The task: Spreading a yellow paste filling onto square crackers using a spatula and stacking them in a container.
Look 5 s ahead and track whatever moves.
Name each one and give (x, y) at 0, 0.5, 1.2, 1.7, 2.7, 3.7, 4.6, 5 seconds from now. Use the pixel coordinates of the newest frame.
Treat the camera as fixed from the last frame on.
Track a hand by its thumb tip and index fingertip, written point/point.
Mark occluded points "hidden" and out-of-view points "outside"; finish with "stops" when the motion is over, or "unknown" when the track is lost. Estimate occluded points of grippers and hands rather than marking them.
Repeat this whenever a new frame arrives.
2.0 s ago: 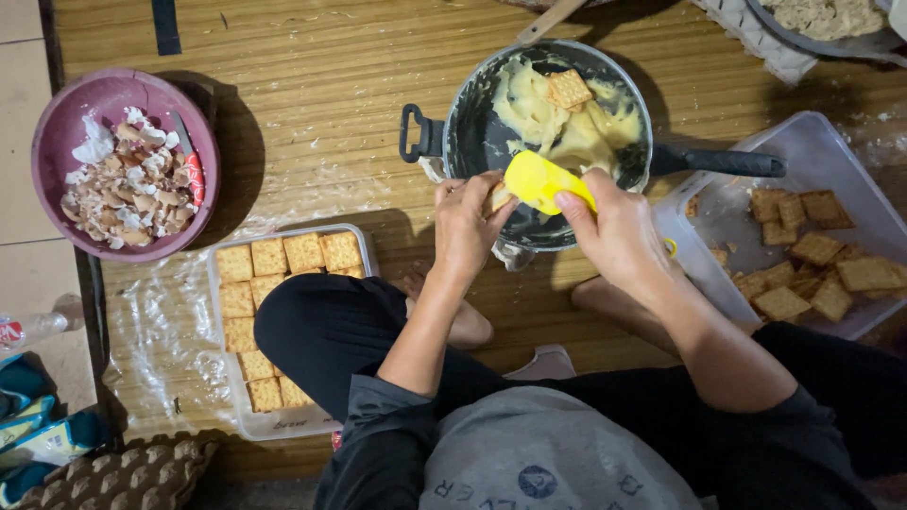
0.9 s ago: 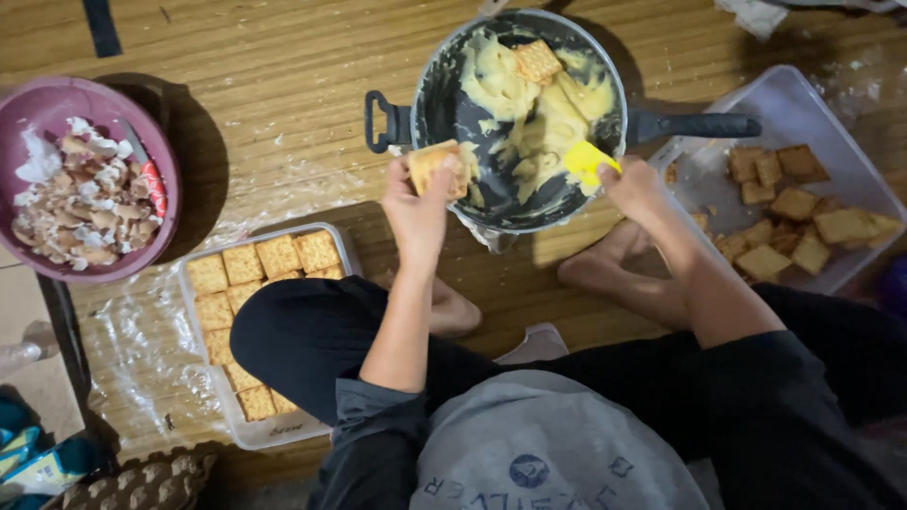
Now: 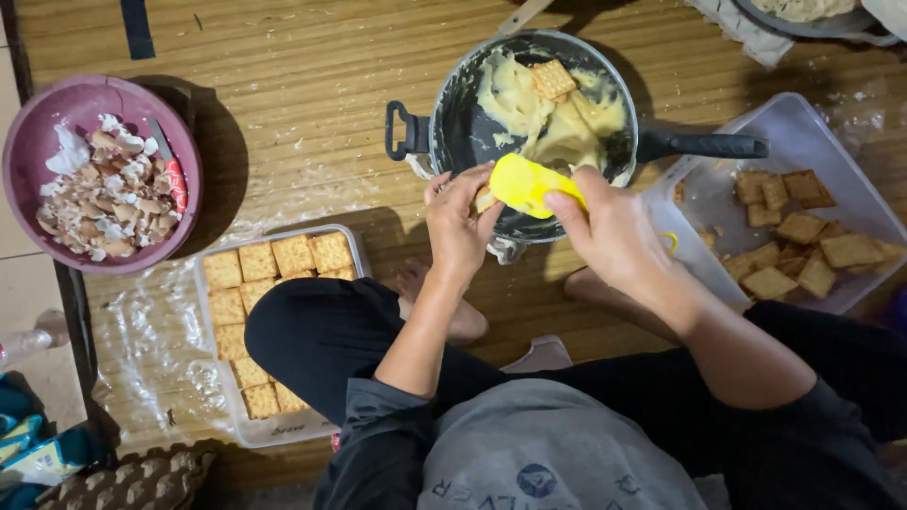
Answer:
yellow spatula: (546, 191) (599, 163) (586, 166) (551, 177) (631, 167) (612, 171) (555, 180) (558, 180)
filled cracker sandwich: (485, 198) (502, 178) (497, 177) (490, 189) (502, 175) (491, 177) (499, 189) (501, 191)
right hand: (553, 199)/(572, 192) (603, 171)/(621, 173) (586, 181)/(606, 179) (557, 186)/(575, 188) (636, 174)/(656, 181) (618, 179)/(632, 185) (556, 186)/(573, 187) (559, 187)/(577, 191)

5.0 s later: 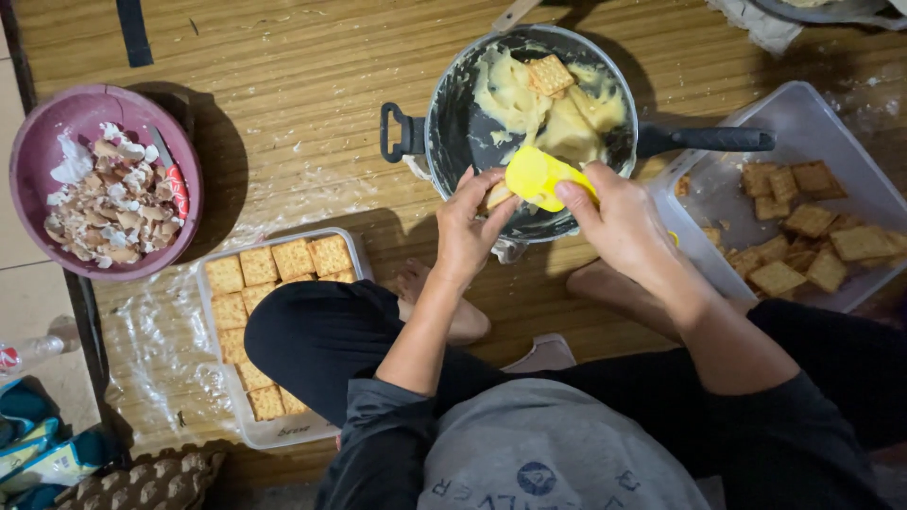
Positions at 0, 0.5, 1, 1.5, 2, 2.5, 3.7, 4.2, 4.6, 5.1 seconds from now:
yellow spatula: (556, 181) (616, 161) (639, 163) (550, 185) (630, 175) (580, 172) (651, 177) (550, 191) (573, 178) (633, 160)
filled cracker sandwich: (497, 194) (495, 181) (500, 190) (492, 200) (480, 188) (504, 190) (508, 189) (500, 202) (516, 199) (493, 185)
left hand: (521, 200)/(507, 177) (504, 194)/(488, 170) (517, 200)/(503, 179) (519, 201)/(501, 184) (493, 189)/(468, 180) (522, 203)/(502, 179) (524, 197)/(506, 182) (521, 201)/(505, 187) (532, 207)/(518, 185) (507, 191)/(484, 175)
right hand: (557, 189)/(576, 192) (620, 168)/(639, 180) (648, 163)/(670, 178) (558, 191)/(585, 191) (639, 182)/(650, 196) (574, 183)/(600, 178) (658, 177)/(681, 192) (558, 199)/(585, 198) (582, 187)/(606, 190) (640, 167)/(649, 182)

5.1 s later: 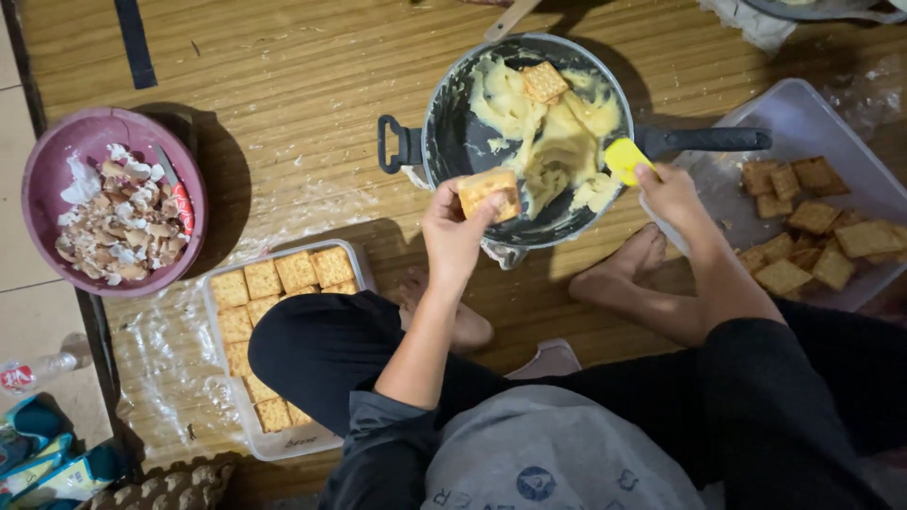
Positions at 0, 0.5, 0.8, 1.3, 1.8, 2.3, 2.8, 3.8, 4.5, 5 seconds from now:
yellow spatula: (631, 163) (585, 173) (538, 198) (599, 168) (673, 201) (574, 147) (580, 158) (587, 168) (609, 174) (528, 200)
filled cracker sandwich: (489, 194) (497, 199) (488, 208) (507, 203) (466, 200) (500, 190) (505, 190) (500, 216) (430, 217) (398, 258)
left hand: (503, 200)/(480, 185) (513, 210)/(498, 188) (504, 207)/(493, 187) (521, 217)/(502, 196) (444, 197)/(472, 185) (477, 192)/(488, 182) (480, 190)/(492, 187) (505, 251)/(476, 203) (418, 232)/(437, 217) (404, 275)/(387, 255)
right hand: (638, 170)/(648, 185) (582, 186)/(610, 184) (542, 203)/(568, 200) (605, 175)/(626, 179) (678, 199)/(701, 216) (530, 194)/(563, 160) (529, 196)/(562, 172) (536, 211)/(567, 163) (565, 216)/(587, 189) (516, 239)/(522, 217)

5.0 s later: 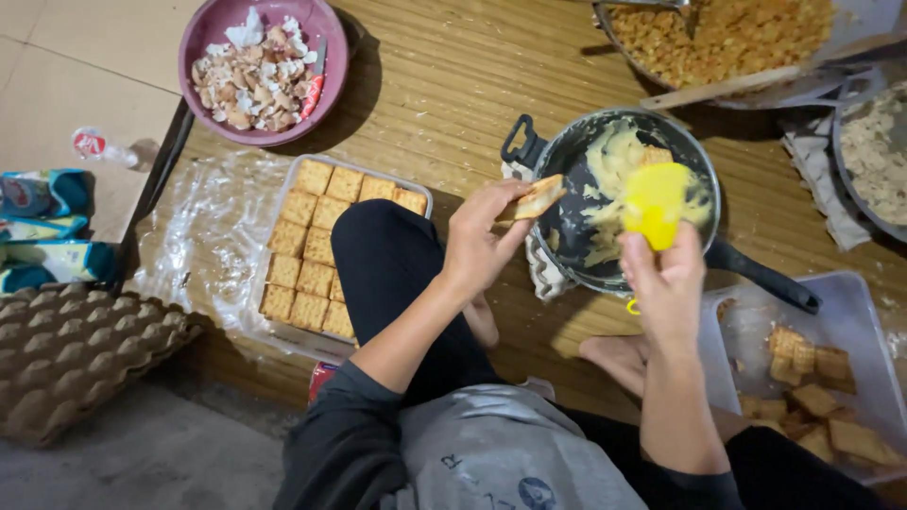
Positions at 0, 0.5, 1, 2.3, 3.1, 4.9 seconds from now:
yellow spatula: (655, 213) (650, 210) (631, 239) outside outside outside
filled cracker sandwich: (539, 197) (408, 187) (354, 292) hidden hidden hidden
left hand: (533, 213)/(531, 190) (400, 205)/(396, 190) (352, 295)/(346, 303) (326, 235)/(334, 241) (815, 417)/(849, 414) (816, 301)/(794, 273)
right hand: (628, 238)/(639, 226) (650, 225)/(650, 243) (633, 257)/(630, 283) outside outside outside

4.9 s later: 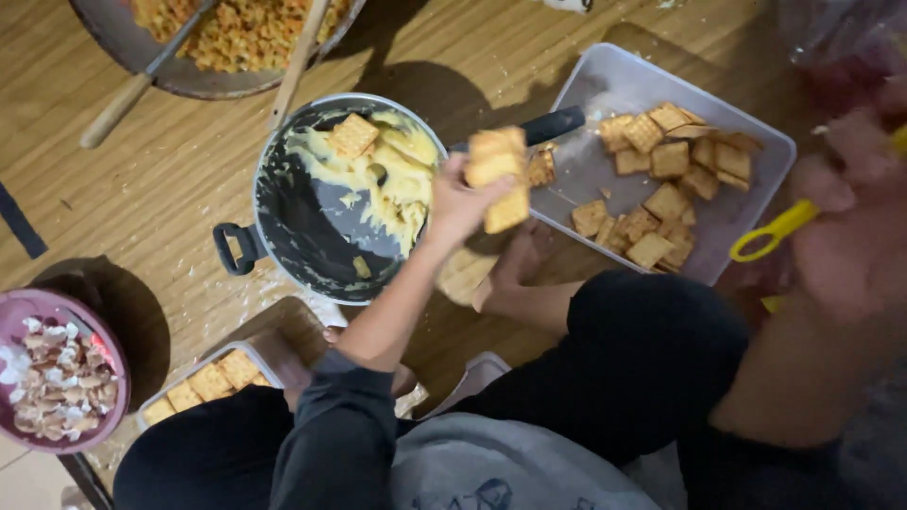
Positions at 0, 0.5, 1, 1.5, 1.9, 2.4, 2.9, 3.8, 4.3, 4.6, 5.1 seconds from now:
yellow spatula: (808, 210) (883, 119) (804, 118) (436, 196) (393, 173) (363, 197) (388, 256) (280, 254) (280, 313) (292, 319) (343, 244)
square cracker: (497, 177) (578, 176) (581, 171) (337, 294) (214, 336) (225, 327) (224, 325) (262, 307) (244, 333) (242, 342) (181, 331)
left hand: (517, 183)/(489, 168) (591, 191)/(570, 182) (589, 173)/(576, 182) (331, 301)/(335, 286) (205, 347)/(205, 338) (213, 337)/(215, 325) (213, 337)/(214, 324) (247, 317)/(249, 303) (216, 341)/(231, 321) (212, 349)/(227, 329) (158, 349)/(165, 331)
right hand: outside (882, 140)/outside (829, 116)/(817, 90) (461, 208)/(471, 192) (364, 200)/(367, 202) (361, 189)/(369, 192) (392, 257)/(407, 249) (290, 263)/(293, 270) (302, 314)/(288, 304) (311, 322)/(311, 308) (355, 250)/(367, 241)

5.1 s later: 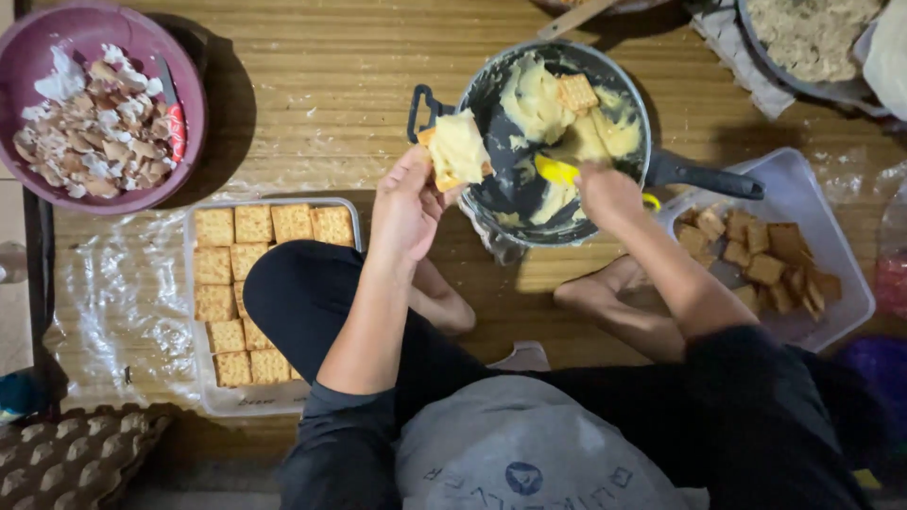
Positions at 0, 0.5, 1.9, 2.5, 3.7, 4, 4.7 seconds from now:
yellow spatula: (564, 173) (584, 125) (514, 208) (540, 162) (522, 176) (523, 168) (518, 183)
square cracker: (455, 153) (443, 153) (438, 153) (484, 163) (472, 162) (441, 136) (425, 131)
left hand: (421, 155)/(439, 144) (412, 154)/(427, 144) (410, 159)/(421, 144) (452, 164)/(469, 149) (445, 165)/(461, 147) (416, 153)/(427, 130) (393, 151)/(402, 135)
right hand: (577, 184)/(588, 183) (544, 151)/(554, 160) (513, 204)/(524, 219) (544, 175)/(548, 171) (542, 200)/(542, 195) (535, 203)/(539, 186) (534, 210)/(537, 193)

